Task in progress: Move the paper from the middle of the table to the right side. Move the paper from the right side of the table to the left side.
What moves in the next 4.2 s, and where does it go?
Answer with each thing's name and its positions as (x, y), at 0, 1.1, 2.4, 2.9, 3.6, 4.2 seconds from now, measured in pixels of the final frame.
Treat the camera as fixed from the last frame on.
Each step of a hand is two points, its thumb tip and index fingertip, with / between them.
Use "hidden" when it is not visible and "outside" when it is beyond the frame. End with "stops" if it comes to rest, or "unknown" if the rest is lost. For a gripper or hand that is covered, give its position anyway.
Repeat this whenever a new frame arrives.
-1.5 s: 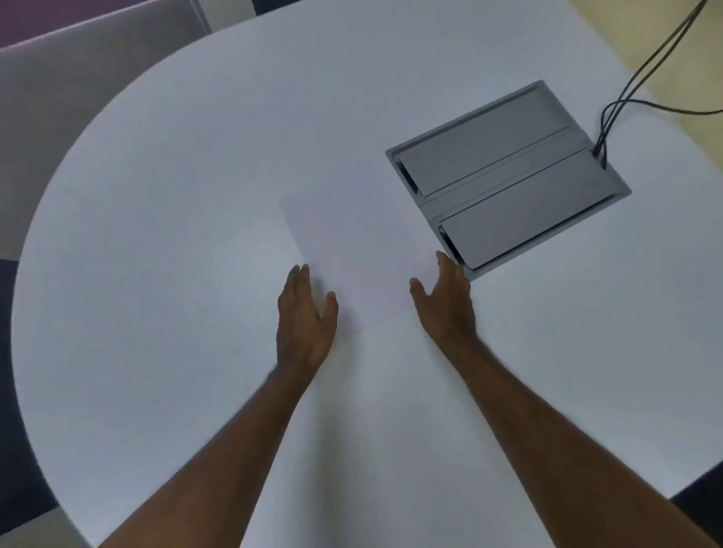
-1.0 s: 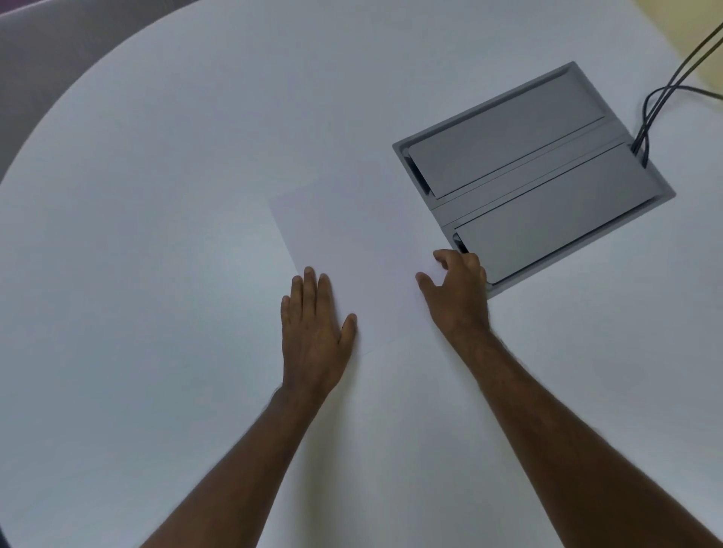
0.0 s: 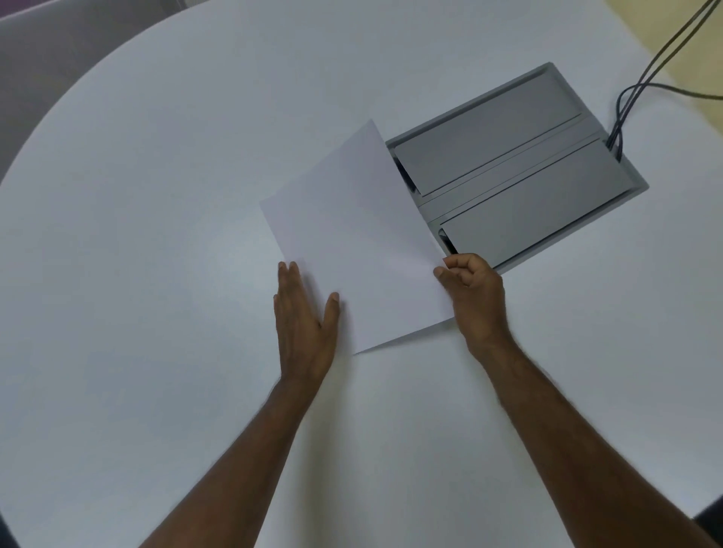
white paper sheet: (359, 240) (536, 369) (561, 375) (608, 380) stops
left hand: (332, 294)/(286, 265) (519, 407)/(522, 426) (535, 422)/(535, 388) (463, 371)/(458, 340) (340, 296)/(299, 269) (340, 303)/(304, 273)
right hand: (440, 270)/(447, 266) (647, 414)/(674, 393) (632, 435)/(669, 408) (559, 364)/(580, 343) (410, 268)/(438, 241) (400, 273)/(430, 246)

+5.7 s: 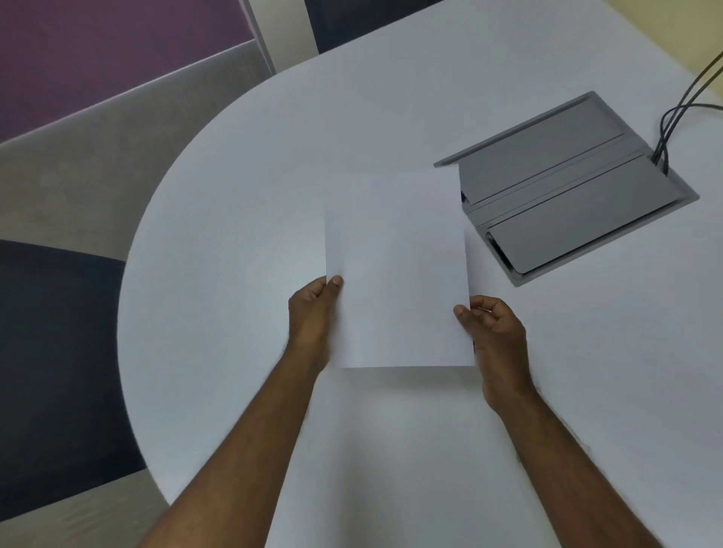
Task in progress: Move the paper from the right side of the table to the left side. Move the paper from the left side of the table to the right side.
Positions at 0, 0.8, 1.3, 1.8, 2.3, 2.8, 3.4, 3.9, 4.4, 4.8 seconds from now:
white paper sheet: (398, 269) (243, 332) (234, 316) (236, 313) stops
left hand: (341, 281)/(351, 282) (209, 291)/(184, 307) (206, 279)/(196, 291) (214, 310)/(209, 286) (217, 314)/(212, 289) (238, 310)/(232, 285) (369, 284)/(352, 253) (404, 281)/(375, 252) (405, 287)/(379, 255) (378, 268)/(340, 254)
right hand: (458, 309)/(467, 303) (264, 382)/(276, 360) (249, 364)/(274, 338) (252, 358)/(282, 334) (253, 363)/(284, 338) (277, 352)/(305, 328) (436, 282)/(459, 264) (452, 265)/(482, 250) (471, 266)/(478, 260) (475, 286)/(480, 280)

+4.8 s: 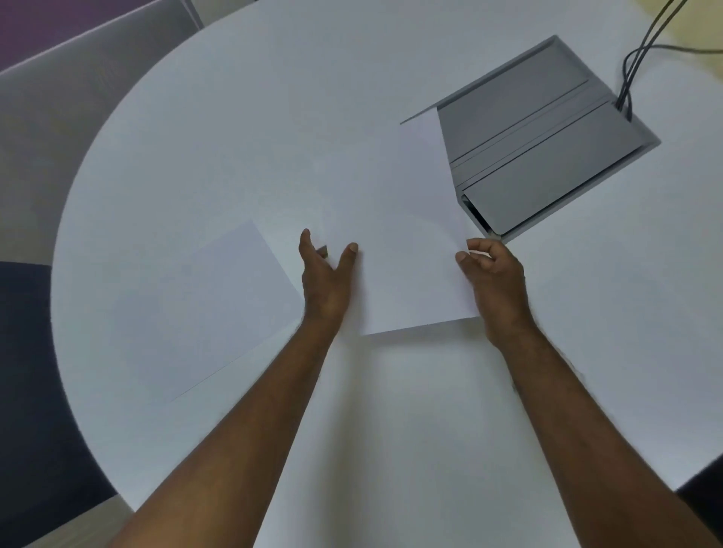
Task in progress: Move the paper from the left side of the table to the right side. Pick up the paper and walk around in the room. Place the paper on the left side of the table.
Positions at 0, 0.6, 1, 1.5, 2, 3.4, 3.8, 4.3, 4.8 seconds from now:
white paper sheet: (393, 226) (183, 430) outside hidden hidden outside outside outside outside
left hand: (354, 244)/(309, 232) (58, 470)/(98, 476) unknown
right hand: (459, 252)/(464, 246) (297, 490)/(306, 462) outside unknown

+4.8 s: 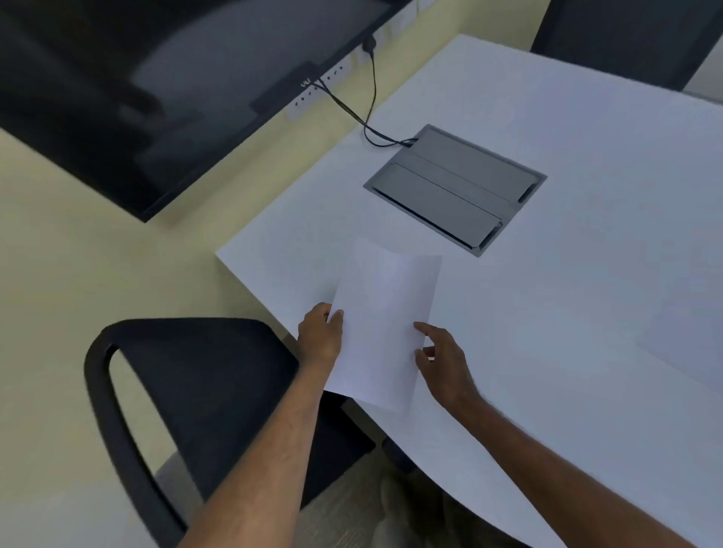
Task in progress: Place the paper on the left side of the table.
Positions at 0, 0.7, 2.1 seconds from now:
white paper sheet: (382, 324) (362, 298) (366, 302)
left hand: (336, 312)/(337, 326) (331, 281)/(329, 289) (335, 297)/(336, 280)
right hand: (419, 352)/(416, 326) (371, 335)/(389, 305) (365, 329)/(391, 306)

